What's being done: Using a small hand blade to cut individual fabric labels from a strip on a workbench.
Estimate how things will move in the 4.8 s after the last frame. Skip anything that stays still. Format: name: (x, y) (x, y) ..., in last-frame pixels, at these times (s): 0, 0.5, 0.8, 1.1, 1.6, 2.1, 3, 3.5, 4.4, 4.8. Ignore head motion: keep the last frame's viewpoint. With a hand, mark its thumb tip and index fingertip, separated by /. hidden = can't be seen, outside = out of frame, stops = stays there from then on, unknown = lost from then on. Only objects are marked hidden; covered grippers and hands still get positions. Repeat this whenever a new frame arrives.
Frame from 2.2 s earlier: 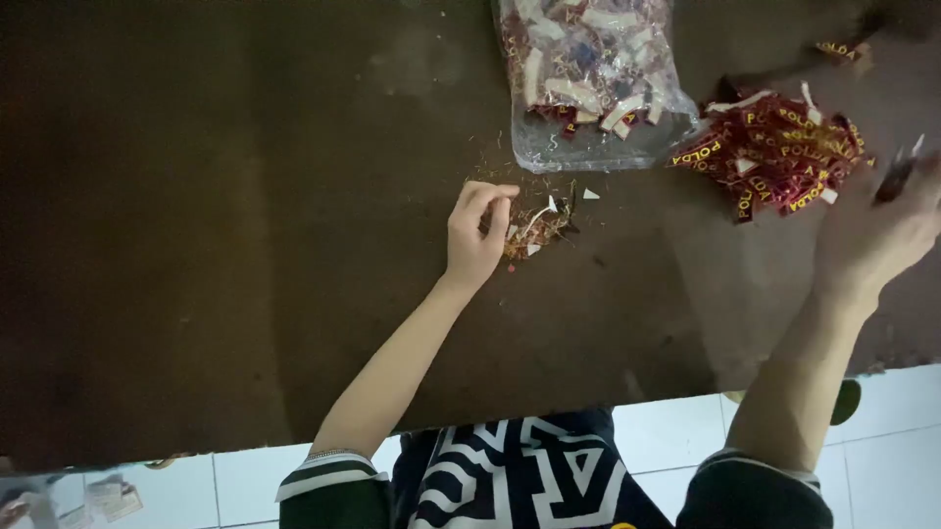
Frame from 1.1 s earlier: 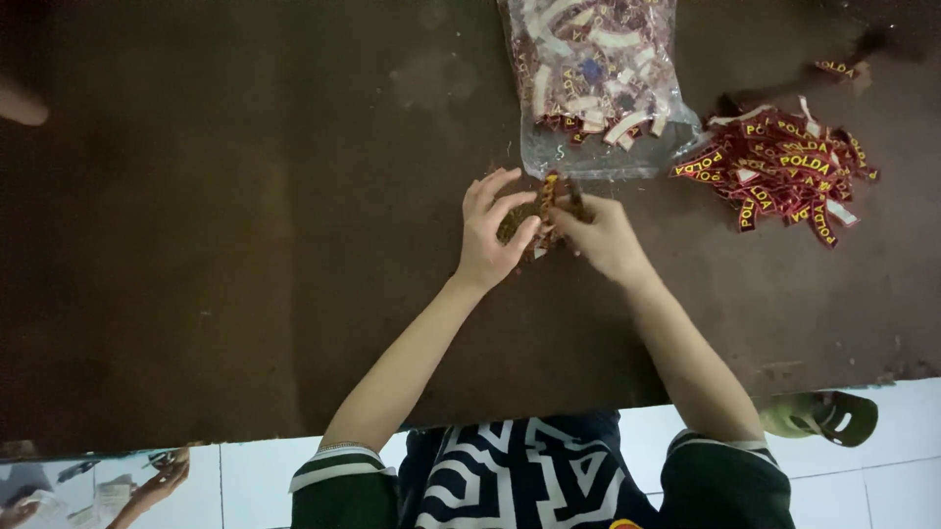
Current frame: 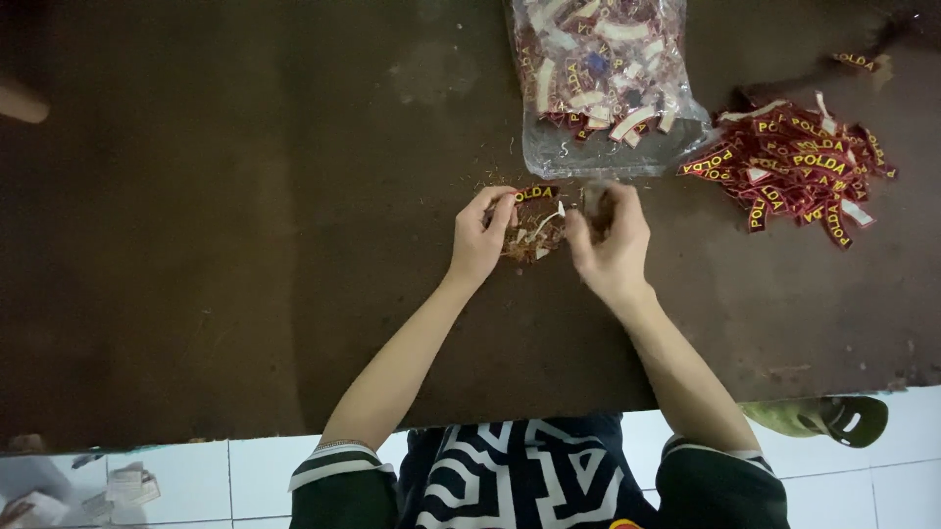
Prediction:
small metal thread snips: (594, 207) (547, 221) (548, 219) (552, 217) (545, 222) (549, 223) (548, 223) (547, 223) (543, 225) (593, 208)
left hand: (508, 195)/(521, 197) (505, 195)/(525, 193) (509, 197)/(526, 199) (513, 197)/(524, 198) (508, 195)/(522, 199) (516, 198)/(520, 215) (518, 202)/(524, 206) (517, 203)/(523, 205) (514, 203)/(523, 210) (522, 208)/(528, 215)
right hand: (573, 210)/(592, 192) (544, 233)/(559, 221) (544, 231)/(556, 215) (544, 226)/(555, 213) (538, 237)/(552, 217) (545, 233)/(553, 222) (548, 238)/(562, 228) (547, 236)/(559, 226) (539, 237)/(553, 224) (571, 210)/(574, 206)

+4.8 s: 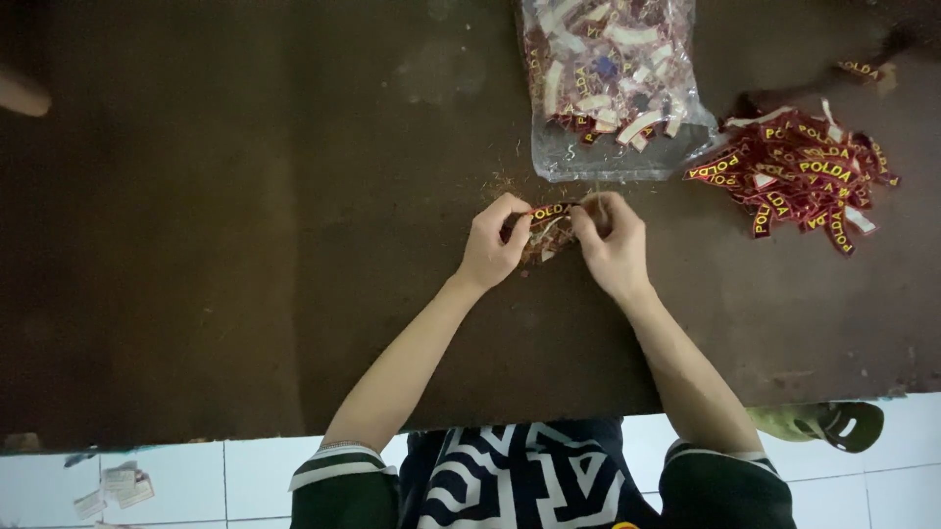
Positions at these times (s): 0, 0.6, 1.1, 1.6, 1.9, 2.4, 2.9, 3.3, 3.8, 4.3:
small metal thread snips: (598, 212) (554, 222) stops
maroon POLDA fabric label: (550, 212) (540, 198) stops
right hand: (577, 214)/(580, 209) (549, 238)/(566, 223) (549, 239)/(565, 225) (546, 236)/(554, 226) (545, 239)/(559, 223) (550, 238)/(557, 222) (546, 235)/(559, 226) (549, 237)/(561, 224) (551, 238)/(561, 227) (546, 231)/(554, 228)

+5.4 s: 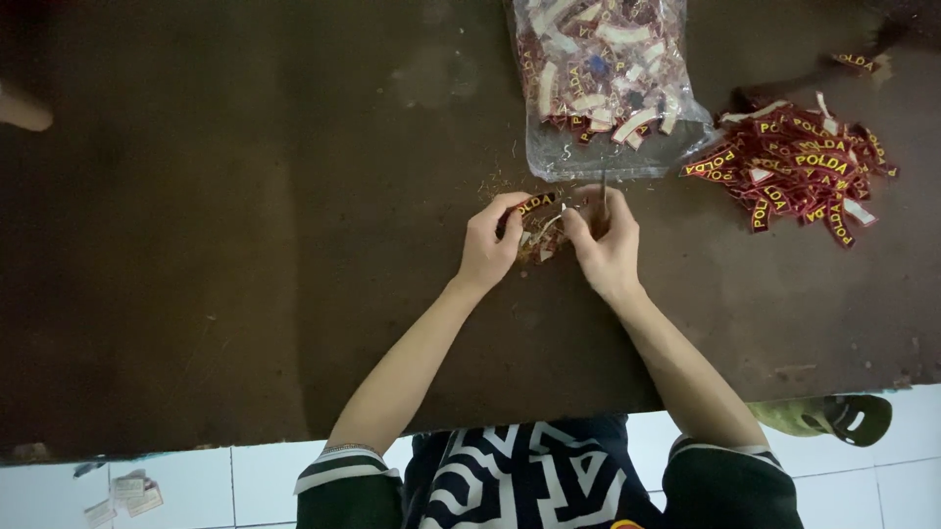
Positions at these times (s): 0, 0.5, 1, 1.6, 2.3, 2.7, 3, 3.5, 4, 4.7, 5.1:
small metal thread snips: (601, 206) (605, 202) (583, 212) (545, 220) (546, 220) (543, 222) (542, 221) (547, 220) (552, 214) stops
left hand: (518, 210)/(532, 197) (515, 205)/(523, 202) (532, 214)/(538, 208) (521, 205)/(525, 209) (532, 216)/(530, 218) (525, 206)/(529, 209) (527, 206)/(527, 212) (524, 205)/(526, 212) (525, 200)/(528, 205) stops
right hand: (569, 213)/(578, 196) (588, 204)/(577, 209) (556, 212)/(557, 210) (538, 233)/(541, 231) (542, 230)/(543, 237) (540, 233)/(544, 239) (540, 232)/(542, 237) (545, 228)/(541, 236) (548, 228)/(551, 226) (550, 232)/(560, 216) (551, 231)/(562, 216)

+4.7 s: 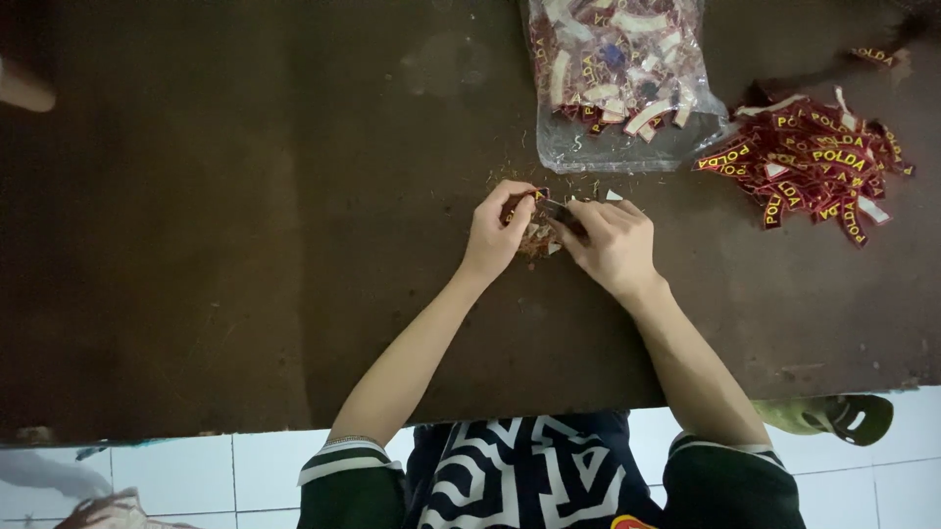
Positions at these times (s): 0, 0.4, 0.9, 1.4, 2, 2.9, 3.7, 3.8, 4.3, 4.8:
small metal thread snips: (560, 213) (564, 213) (560, 212) (563, 214) (580, 218) (563, 216) (573, 225) (580, 222) (579, 215) (586, 214)
left hand: (529, 199)/(538, 195) (531, 201)/(540, 197) (524, 197)/(536, 194) (526, 198)/(538, 197) (541, 205)/(548, 209) (527, 200)/(535, 200) (542, 212)/(545, 212) (543, 213)/(546, 213) (543, 211)/(548, 210) (526, 198)/(531, 202)
right hand: (559, 226)/(569, 210) (559, 224)/(571, 210) (560, 225)/(570, 213) (560, 226)/(570, 213) (567, 218)/(564, 216) (557, 227)/(575, 213) (565, 218)/(564, 221) (557, 217)/(562, 214) (562, 218)/(562, 216) (577, 209)/(570, 216)

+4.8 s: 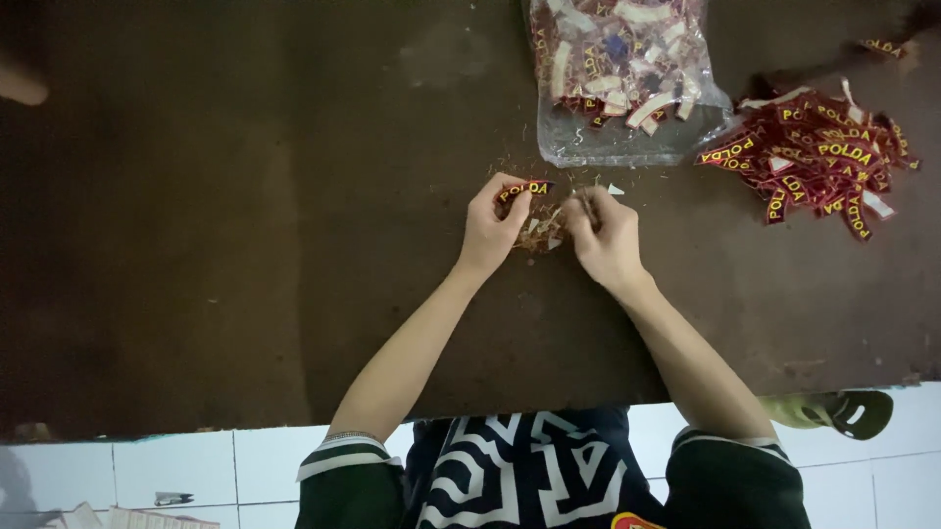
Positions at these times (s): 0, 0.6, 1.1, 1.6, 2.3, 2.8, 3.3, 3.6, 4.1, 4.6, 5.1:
small metal thread snips: (587, 209) (561, 203) (563, 218) (597, 206) (565, 221) (578, 220) (595, 208) (572, 203) (563, 208) stops
maroon POLDA fabric label: (526, 190) (524, 196) (533, 208) (542, 203) (531, 213) (524, 197) (543, 210) (534, 196) (534, 189) stops
left hand: (526, 192)/(531, 197) (533, 197)/(544, 196) (542, 209)/(552, 203) (542, 203)/(553, 199) (541, 211)/(545, 210) (525, 191)/(534, 195) (553, 209)/(552, 207) (534, 190)/(542, 191) stops
right hand: (578, 203)/(571, 210) (551, 216)/(566, 201) (552, 215)/(553, 196) (572, 196)/(576, 191) (559, 216)/(565, 211) (569, 216)/(563, 217) (572, 201)/(573, 191) (560, 217)/(582, 197) (554, 222)/(572, 214) stops

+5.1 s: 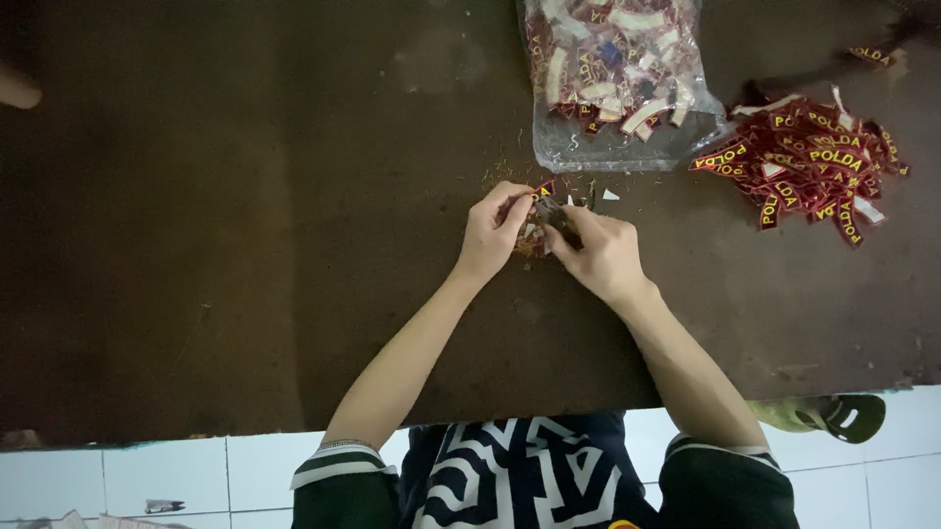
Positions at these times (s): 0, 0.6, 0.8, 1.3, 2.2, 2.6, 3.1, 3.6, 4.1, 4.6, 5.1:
small metal thread snips: (557, 215) (563, 211) (586, 209) (614, 190) (720, 181) (674, 152) (622, 119) (594, 192) (604, 208) (563, 206) (558, 208)
maroon POLDA fabric label: (535, 194) (534, 196) (541, 210) (558, 198) (798, 150) stops
maroon POLDA fabric label: hidden hidden hidden hidden hidden hidden (573, 112) (547, 201) (556, 214) (542, 180) (547, 182)
left hand: (527, 195)/(539, 195) (525, 197)/(538, 197) (545, 205)/(553, 201) (516, 192)/(530, 200) (509, 191)/(530, 164) (509, 193)/(501, 147) (512, 192)/(514, 158) (529, 198)/(535, 187) (541, 208)/(555, 207) (509, 185)/(525, 183) (516, 188)/(528, 194)
right hand: (550, 228)/(563, 217) (557, 222)/(563, 213) (563, 213)/(569, 194) (588, 196)/(583, 202) (701, 182)/(704, 174) (547, 121)/(566, 99) (592, 131)/(597, 137) (576, 207)/(564, 206) (580, 195)/(573, 193) (553, 217)/(571, 199) (547, 218)/(562, 201)

